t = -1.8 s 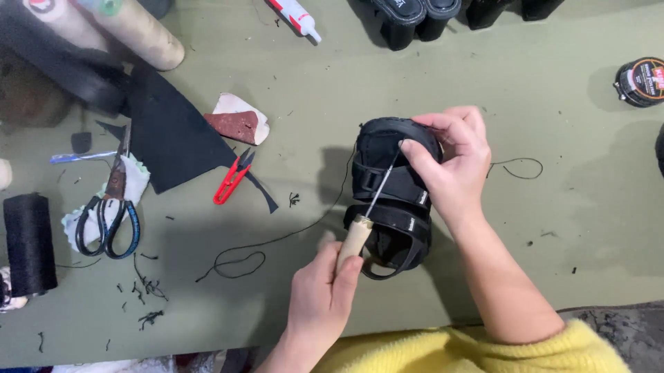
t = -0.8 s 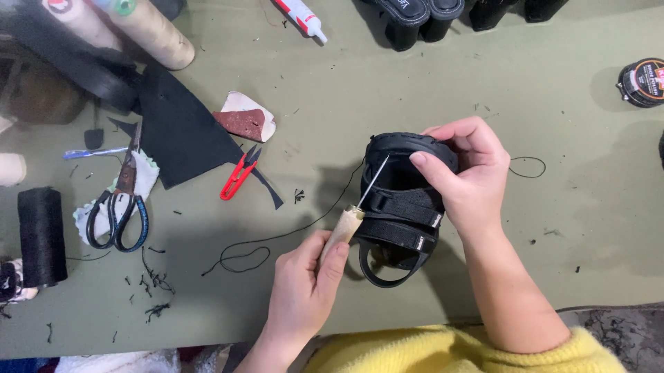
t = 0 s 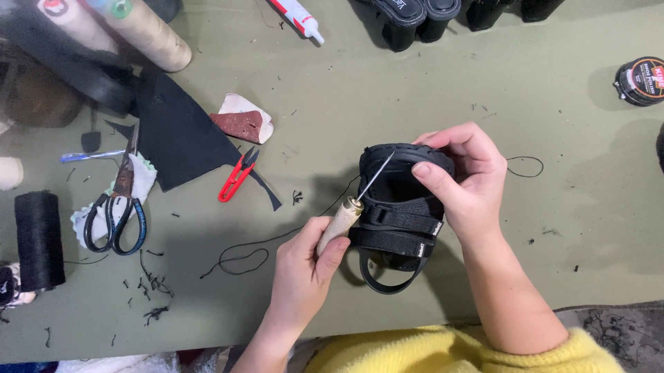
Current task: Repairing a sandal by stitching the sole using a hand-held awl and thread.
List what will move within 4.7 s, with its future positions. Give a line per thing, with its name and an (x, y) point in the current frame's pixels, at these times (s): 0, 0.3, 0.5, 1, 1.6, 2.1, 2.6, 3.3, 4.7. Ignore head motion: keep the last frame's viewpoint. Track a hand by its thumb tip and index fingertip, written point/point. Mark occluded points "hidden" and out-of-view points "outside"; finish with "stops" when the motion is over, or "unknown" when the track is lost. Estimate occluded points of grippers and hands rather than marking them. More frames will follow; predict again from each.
black sandal: (400, 212) (402, 213) (401, 213) (401, 214) (401, 213) (406, 204) (400, 211) (382, 233) (388, 234)
wooden-handled awl: (350, 210) (349, 210) (348, 210) (344, 211) (341, 219) (142, 279) (227, 231) (342, 165) (353, 174)
black stitching thread: (290, 232) (290, 232) (349, 189) (350, 188) (342, 189) (293, 183) (292, 196) (290, 222) (389, 168)
left hand: (343, 239)/(340, 238) (343, 237)/(334, 231) (340, 235)/(327, 225) (332, 232)/(317, 226) (328, 238)/(316, 230) (171, 293)/(178, 290) unknown
right hand: (415, 165)/(431, 151) (420, 164)/(430, 150) (422, 164)/(429, 149) (426, 163)/(431, 150) (423, 161)/(430, 149) (438, 147)/(441, 138) (447, 149)/(437, 138) (413, 167)/(416, 176) (396, 93)/(407, 113)

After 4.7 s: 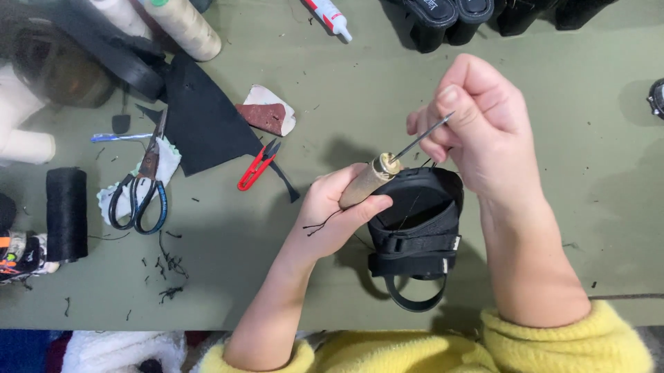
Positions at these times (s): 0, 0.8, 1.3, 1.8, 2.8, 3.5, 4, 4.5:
black sandal: (415, 230) (400, 227) (395, 222) (396, 222) (418, 210) (416, 217) (418, 217) (421, 214)
wooden-handled awl: (384, 169) (346, 160) (337, 158) (337, 155) (305, 203) (290, 239) (299, 246) (304, 250)
black stitching thread: (423, 164) (414, 149) (467, 149) (495, 165) (542, 183) stops
left hand: (383, 199)/(380, 187) (363, 191)/(372, 167) (357, 186)/(363, 161) (366, 184)/(366, 160) (335, 222)/(333, 217) (339, 257)/(334, 263) (343, 271)/(332, 271) (348, 273)/(336, 275)
right hand: (444, 87)/(451, 109) (447, 89)/(427, 94) (619, 113)/(601, 81) outside (421, 170)/(428, 146) (425, 178)/(429, 156) (431, 179)/(432, 158) (438, 175)/(438, 156)

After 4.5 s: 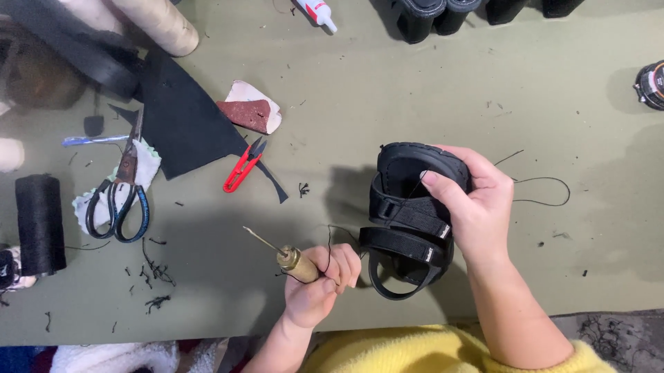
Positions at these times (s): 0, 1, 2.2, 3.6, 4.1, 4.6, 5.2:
black sandal: (411, 217) (402, 256) (395, 282) (396, 249) (389, 233) (394, 234) (389, 237)
wooden-handled awl: (290, 259) (229, 222) (308, 268) (309, 227) (324, 227) (204, 226) (356, 309)
black stitching thread: (532, 179) (319, 230) (506, 200) (516, 202) (513, 201) (334, 212) (464, 206)
left hand: (336, 282)/(325, 283) (258, 240)/(266, 232) (292, 288)/(281, 256) (302, 242)/(283, 227) (316, 235)/(304, 229) (230, 249)/(172, 208) (337, 315)/(337, 307)
right hand: (427, 176)/(427, 156) (413, 232)/(419, 201) (401, 271)/(402, 233) (414, 189)/(406, 177) (412, 177)/(405, 167) (433, 186)/(422, 185) (437, 171)/(444, 180)

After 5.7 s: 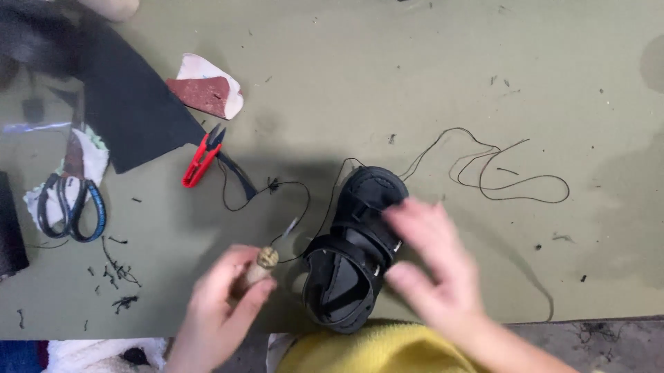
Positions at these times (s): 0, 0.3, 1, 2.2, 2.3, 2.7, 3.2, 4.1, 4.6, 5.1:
black sandal: (356, 247) (360, 238) (364, 229) (359, 234) (359, 235) (358, 235) (359, 234) (356, 240) (356, 239) (360, 243)
wooden-handled awl: (266, 260) (323, 221) (349, 216) (302, 169) (303, 173) (301, 186) (299, 184) (286, 188) (288, 186) (309, 213)
left hand: (268, 284)/(269, 264) (313, 236)/(311, 220) (345, 229)/(335, 206) (286, 209)/(298, 166) (286, 214)/(300, 173) (290, 230)/(297, 189) (284, 222)/(294, 187) (273, 226)/(283, 191) (274, 225)/(284, 188) (307, 226)/(305, 200)
right hand: (394, 270)/(393, 220) (343, 275)/(345, 236) (350, 260)/(344, 241) stops

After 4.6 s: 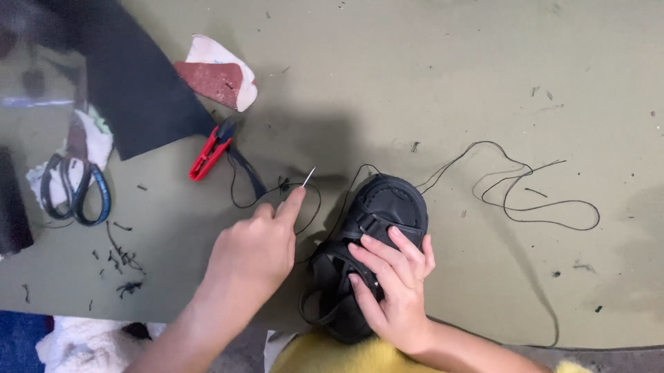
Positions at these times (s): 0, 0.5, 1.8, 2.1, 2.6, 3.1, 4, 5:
black sandal: (369, 254) (373, 258) (376, 244) (378, 245) (383, 239) (387, 227) (383, 224) (356, 252)
wooden-handled awl: (301, 190) (324, 229) (362, 227) (364, 228) (386, 228) (393, 220) (394, 211) (341, 225)
left hand: (284, 230)/(296, 191) (321, 244)/(321, 215) (355, 232)/(363, 213) (362, 234)/(359, 216) (360, 259)/(382, 218) (361, 245)/(392, 206) (359, 234)/(393, 200) (330, 248)/(335, 212)
right hand: (356, 272)/(353, 251) (358, 274)/(355, 251) (357, 268)/(353, 250) (358, 270)/(354, 250) (367, 272)/(362, 256) (376, 263)/(362, 264) (373, 259)/(362, 259) (408, 263)/(404, 260)

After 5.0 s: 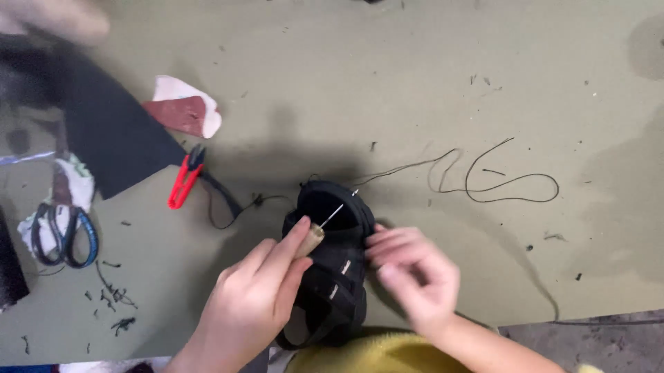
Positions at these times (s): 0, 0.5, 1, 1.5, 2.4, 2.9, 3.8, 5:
black sandal: (330, 263) (292, 337) (294, 349) (308, 337) (297, 310) (292, 257) (298, 267) (303, 262)
wooden-handled awl: (312, 237) (263, 336) (265, 333) (283, 317) (256, 299) (251, 246) (261, 261) (270, 257)
black stitching thread: (431, 161) (423, 240) (385, 297) (385, 297) (385, 297) (366, 178) (311, 172) (301, 205)
left hand: (303, 262)/(304, 224) (255, 355)/(246, 325) (260, 362)/(263, 332) (282, 345)/(281, 310) (251, 321)/(249, 293) (253, 269)/(245, 239) (264, 284)/(253, 254) (256, 273)/(252, 278)
right hand: (384, 268)/(380, 266) (340, 289)/(320, 247) (272, 359)/(248, 274) (293, 331)/(261, 277) (300, 259)/(282, 180) (406, 187)/(407, 191) outside/(385, 20) (324, 193)/(324, 158)

